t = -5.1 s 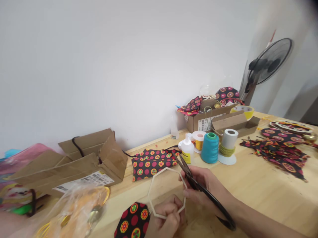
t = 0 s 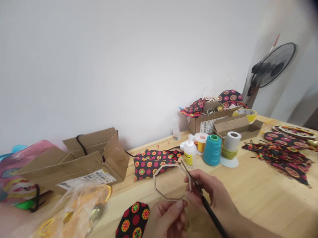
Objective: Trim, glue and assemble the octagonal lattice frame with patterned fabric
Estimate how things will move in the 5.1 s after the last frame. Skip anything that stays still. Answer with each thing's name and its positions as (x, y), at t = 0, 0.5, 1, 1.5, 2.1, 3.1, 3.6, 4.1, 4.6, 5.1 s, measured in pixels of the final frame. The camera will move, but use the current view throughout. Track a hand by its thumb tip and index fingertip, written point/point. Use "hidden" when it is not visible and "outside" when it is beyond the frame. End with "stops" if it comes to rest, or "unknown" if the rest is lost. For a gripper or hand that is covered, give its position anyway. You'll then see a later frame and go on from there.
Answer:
pale octagonal frame: (172, 182) (170, 187) (171, 186) (165, 186) (148, 183) (147, 184) (149, 189) (148, 189) (151, 189) (151, 188)
black-handled scissors: (203, 196) (197, 205) (201, 197) (197, 190) (192, 193) (190, 194) (191, 189) (190, 192) (192, 187) (190, 191)
left hand: (187, 201)/(189, 206) (182, 203)/(184, 204) (185, 209)/(183, 214) (181, 200)/(185, 206) (166, 188)/(168, 194) (165, 189)/(168, 193) (167, 190)/(170, 191) (168, 190)/(172, 194) (169, 192)/(172, 193) (170, 193)/(174, 195)
right hand: (189, 193)/(186, 188) (192, 206)/(188, 197) (186, 198)/(185, 190) (188, 191)/(184, 183) (193, 195)/(190, 191) (190, 196)/(188, 194) (190, 193)/(187, 188) (192, 194)/(187, 190) (195, 193)/(187, 190) (196, 194)/(187, 191)

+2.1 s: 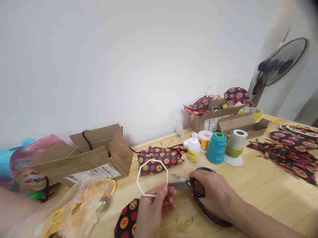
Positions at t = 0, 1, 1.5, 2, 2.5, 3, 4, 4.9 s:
pale octagonal frame: (153, 178) (152, 179) (154, 184) (153, 183) (155, 183) (156, 183) (164, 183) (176, 187)
black-handled scissors: (195, 189) (194, 190) (195, 185) (194, 188) (195, 183) (194, 187) (203, 178) (207, 182)
left hand: (170, 183)/(172, 189) (170, 184)/(173, 188) (171, 185)/(174, 186) (173, 185)/(176, 189) (174, 187)/(176, 188) (175, 188)/(178, 190) (183, 193)/(186, 197) (196, 198)/(189, 217)
right hand: (197, 191)/(193, 187) (194, 192)/(192, 190) (194, 189)/(190, 184) (196, 190)/(191, 186) (199, 189)/(191, 186) (200, 190)/(190, 187) (193, 175)/(190, 170) (190, 189)/(188, 174)

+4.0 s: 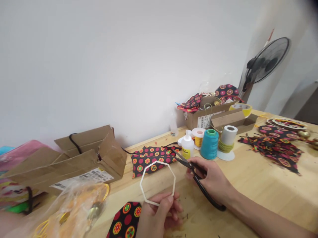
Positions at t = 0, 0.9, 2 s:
pale octagonal frame: (158, 184) (170, 186) (162, 184)
black-handled scissors: (196, 175) (200, 179) (193, 185)
left hand: (176, 192)/(180, 196) (189, 196)/(183, 216) (180, 191)/(182, 201)
right hand: (187, 173)/(183, 168) (184, 188)/(182, 173) (181, 188)/(181, 181)

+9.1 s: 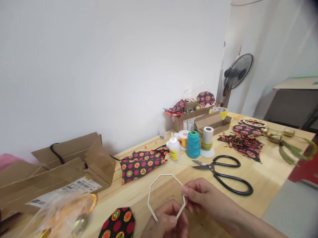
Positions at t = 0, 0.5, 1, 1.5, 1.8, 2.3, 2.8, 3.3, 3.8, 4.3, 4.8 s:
pale octagonal frame: (166, 198) (167, 188) (170, 194) (142, 193) (138, 186) (141, 190) (142, 193) (154, 192) (151, 196) (157, 195) (160, 196)
white glue bottle with yellow label: (174, 149) (174, 149) (174, 149) (174, 149) (173, 149) (172, 126) (167, 153) (167, 157) (173, 148) (175, 147) (176, 150)
right hand: (179, 185)/(188, 207) (177, 191)/(189, 203) (184, 206)/(192, 214) (172, 178)/(179, 191) (177, 153)/(175, 139) (172, 132)/(172, 113) (164, 154)/(159, 146) (167, 158)/(170, 142) (174, 147)/(172, 137) (169, 157)/(169, 148) (168, 161)/(168, 152)

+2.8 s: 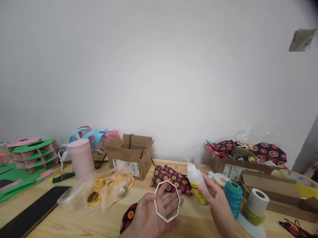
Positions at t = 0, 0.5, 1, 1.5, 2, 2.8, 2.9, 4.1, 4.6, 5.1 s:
pale octagonal frame: (167, 201) (174, 210) (171, 210) (175, 215) (178, 218) (180, 225) stops
white glue bottle with yellow label: (198, 184) (196, 187) (204, 184) (207, 183) (207, 187) (204, 187) stops
left hand: (156, 195)/(168, 183) (167, 199)/(178, 193) (165, 204)/(174, 194) (168, 199)/(178, 201) (171, 198)/(182, 205) (173, 202)/(186, 210) stops
right hand: (195, 183)/(192, 173) (196, 188)/(204, 176) (207, 184)/(207, 172) (197, 189)/(200, 181) (196, 192)/(198, 184) (194, 192)/(198, 190) (194, 192)/(198, 189) (189, 192)/(195, 181) (190, 193)/(195, 184) (190, 195)/(197, 185)

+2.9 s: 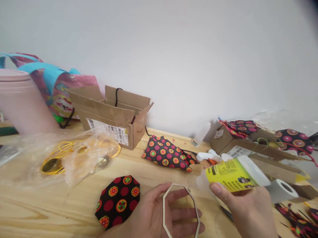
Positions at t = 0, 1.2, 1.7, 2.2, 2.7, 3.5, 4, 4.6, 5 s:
pale octagonal frame: (181, 212) (181, 212) (181, 213) (180, 213) (178, 205) (180, 207) (178, 205) (177, 205) (183, 209)
white glue bottle with yellow label: (232, 177) (231, 178) (232, 178) (232, 179) (248, 178) (247, 189) (246, 197) (252, 201) (253, 204)
left hand: (172, 183)/(190, 194) (172, 182)/(191, 194) (173, 182)/(193, 195) (171, 182)/(189, 192) (168, 176)/(185, 183) (170, 179)/(187, 184) (168, 176)/(184, 179) (168, 178)/(184, 180) (173, 184)/(191, 188)
right hand: (210, 178)/(213, 173) (207, 180)/(211, 164) (207, 181)/(210, 167) (206, 183)/(213, 169) (219, 177)/(225, 163) unknown

